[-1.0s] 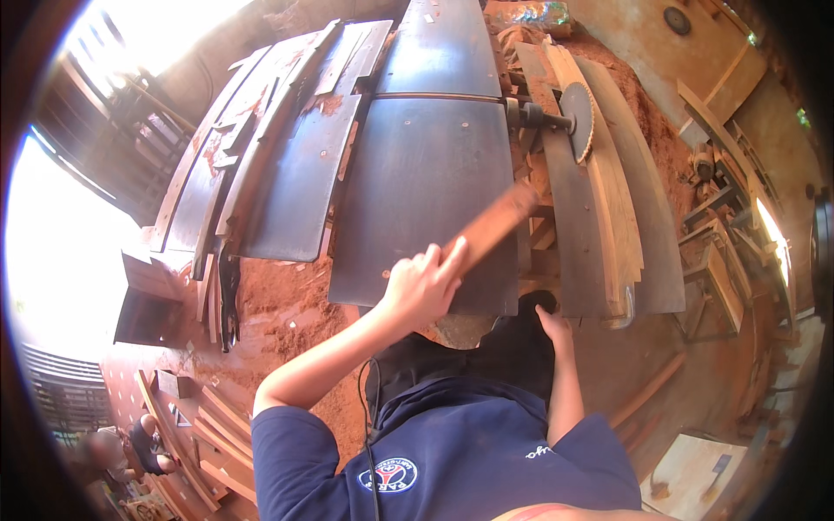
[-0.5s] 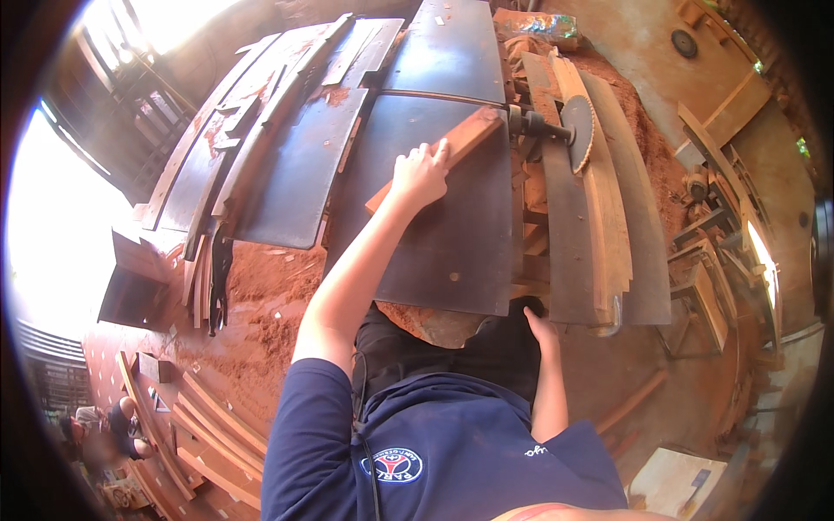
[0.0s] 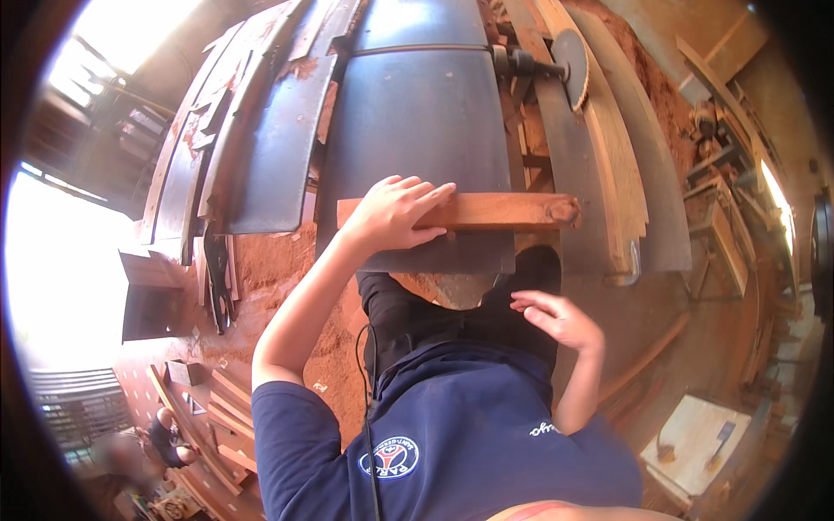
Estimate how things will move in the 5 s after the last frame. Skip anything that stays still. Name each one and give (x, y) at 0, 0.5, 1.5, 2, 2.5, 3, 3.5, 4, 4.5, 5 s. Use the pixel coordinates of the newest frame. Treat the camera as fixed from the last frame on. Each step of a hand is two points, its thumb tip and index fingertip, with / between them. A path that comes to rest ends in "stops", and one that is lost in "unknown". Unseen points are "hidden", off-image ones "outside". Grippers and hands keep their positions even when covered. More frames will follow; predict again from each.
reddish-brown wooden block: (457, 211) (436, 150) (446, 178) (450, 176) (456, 250) (447, 173) (460, 222) (462, 210) (454, 171) (464, 247)
left hand: (436, 228)/(450, 187) (435, 172)/(399, 151) (435, 200)/(396, 171) (440, 194)/(402, 170) (449, 269)/(406, 248) (442, 193)/(400, 177) (452, 244)/(412, 221) (455, 230)/(414, 209) (450, 194)/(408, 177) (456, 270)/(418, 243)
right hand: (524, 313)/(514, 299) (491, 155)/(489, 130) (499, 188)/(494, 158) (495, 190)/(497, 150) (501, 261)/(504, 221) (491, 182)/(489, 147) (505, 234)/(505, 196) (489, 228)/(508, 190) (483, 181)/(496, 146) (497, 262)/(513, 222)

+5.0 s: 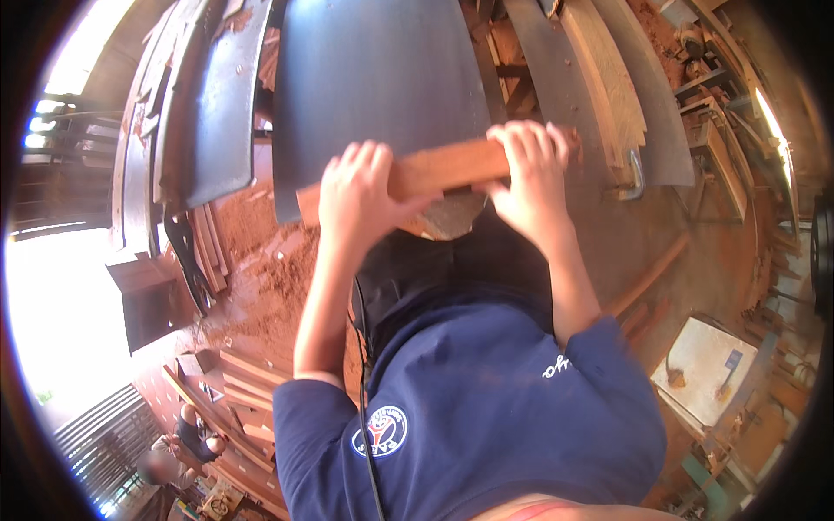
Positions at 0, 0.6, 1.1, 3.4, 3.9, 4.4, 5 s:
reddish-brown wooden block: (439, 168) (436, 156) (420, 83) (430, 186) (392, 66) (416, 129) (424, 155)
left hand: (433, 195)/(385, 171) (434, 181)/(380, 159) (417, 109)/(361, 98) (420, 198)/(366, 183) (387, 87)/(334, 77) (417, 153)/(358, 141) (415, 178)/(359, 132)
right hand: (480, 181)/(492, 133) (477, 166)/(492, 123) (462, 95)/(469, 57) (466, 182)/(479, 139) (429, 74)/(442, 38) (456, 135)/(467, 94) (461, 159)/(470, 115)

